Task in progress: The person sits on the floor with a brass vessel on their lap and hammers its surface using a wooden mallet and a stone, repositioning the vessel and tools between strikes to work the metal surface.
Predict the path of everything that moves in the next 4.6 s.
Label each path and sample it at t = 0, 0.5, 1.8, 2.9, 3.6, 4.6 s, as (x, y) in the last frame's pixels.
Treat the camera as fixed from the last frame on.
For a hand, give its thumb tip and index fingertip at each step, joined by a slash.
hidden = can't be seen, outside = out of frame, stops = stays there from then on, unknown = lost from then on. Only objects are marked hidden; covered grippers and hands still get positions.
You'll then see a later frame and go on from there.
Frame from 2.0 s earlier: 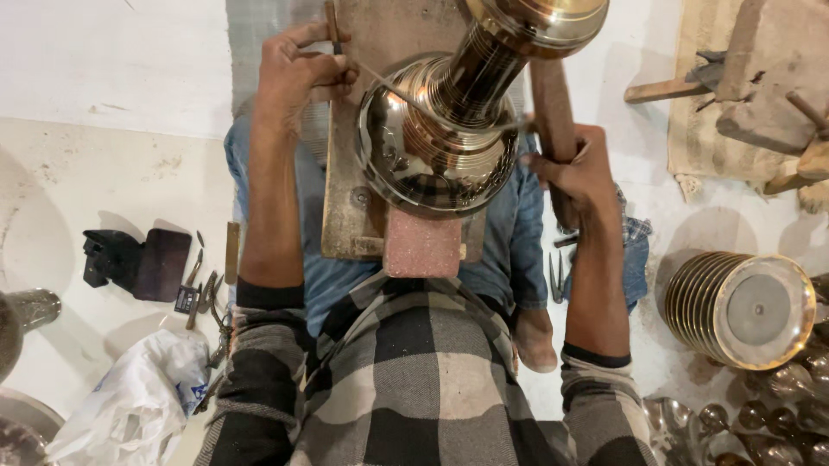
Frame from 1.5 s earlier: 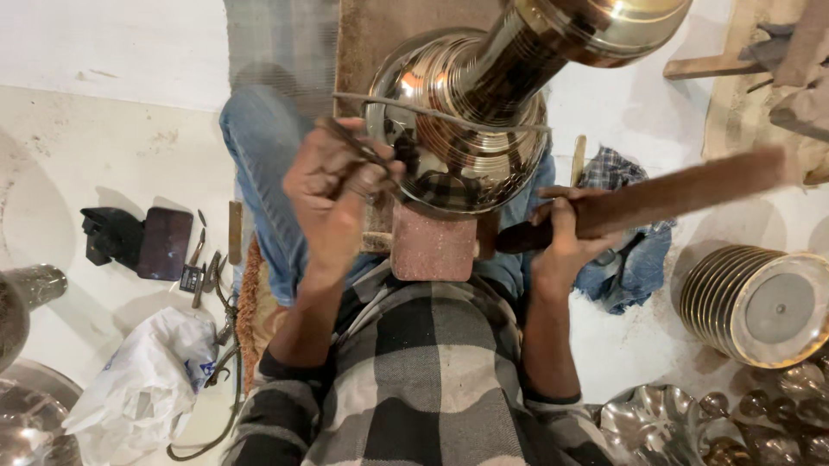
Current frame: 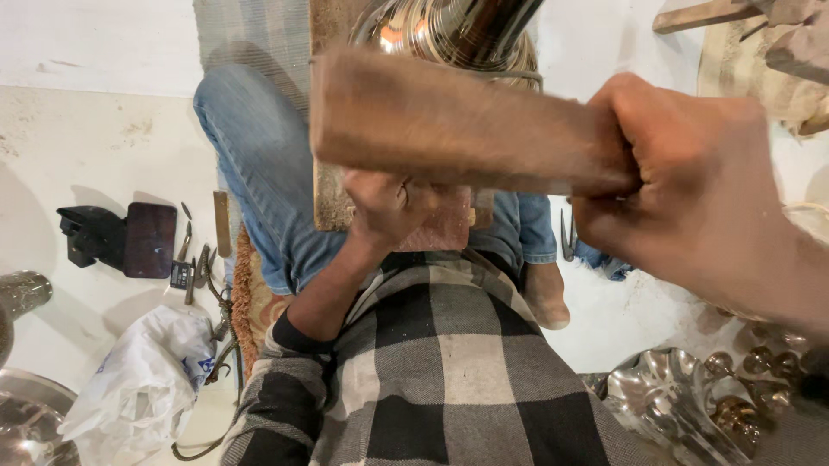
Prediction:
wooden mallet: (531, 140) (577, 187) (560, 223) (561, 205) (585, 185) (555, 112)
thin metal chisel: hidden hidden (480, 161) (477, 165) (455, 144) (382, 160)
left hand: (437, 161)/(438, 147) (474, 179)/(489, 144) (477, 176)/(510, 166) (462, 168)/(503, 159) (460, 185)/(484, 150) (379, 155)/(375, 129)
right hand: (589, 184)/(608, 148) (580, 209)/(605, 186) (552, 229)/(565, 225) (541, 225)/(556, 214) (584, 201)/(597, 184) (578, 148)/(590, 104)

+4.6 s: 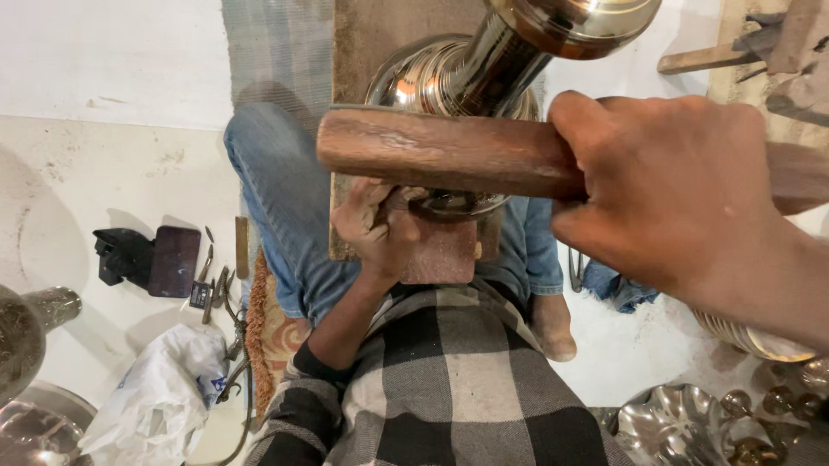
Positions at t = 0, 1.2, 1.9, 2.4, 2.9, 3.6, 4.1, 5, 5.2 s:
wooden mallet: (557, 160) (549, 190) (560, 167) (540, 155) (594, 192) (568, 236) (574, 288) (605, 200) (592, 196)
thin metal chisel: (395, 195) hidden (408, 175) (396, 219) (430, 207) (483, 188) (488, 216) (448, 187) (401, 168)
left hand: (392, 191)/(390, 168) (429, 193)/(417, 177) (409, 182)/(408, 164) (409, 197)/(409, 186) (420, 197)/(433, 186) (474, 205)/(503, 185) (476, 217)/(501, 217) (419, 193)/(443, 173) (404, 175)/(416, 150)
right hand: (579, 195)/(590, 155) (583, 220)/(606, 196) (592, 214)/(596, 177) (570, 170)/(587, 151) (602, 215)/(623, 190) (554, 257)/(559, 242) (537, 258)/(544, 263) (594, 229)/(611, 210) (607, 237)/(619, 211)

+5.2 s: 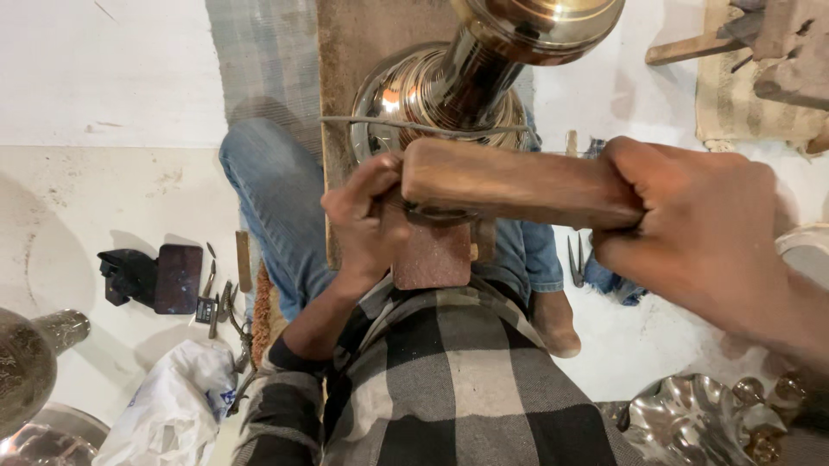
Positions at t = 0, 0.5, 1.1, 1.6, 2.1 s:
wooden mallet: (583, 192) (596, 249) (571, 277) (564, 232) (563, 232)
thin metal chisel: (392, 175) (483, 203) (487, 221) (462, 185) hidden
left hand: (396, 181)/(406, 156) (462, 201)/(503, 191) (479, 205)/(503, 217) (463, 213)/(473, 196) (437, 209)/(424, 188)
right hand: (600, 231)/(610, 206) (519, 244)/(534, 244) (533, 265)/(558, 272) (579, 258)/(595, 242) (613, 246)/(632, 224)

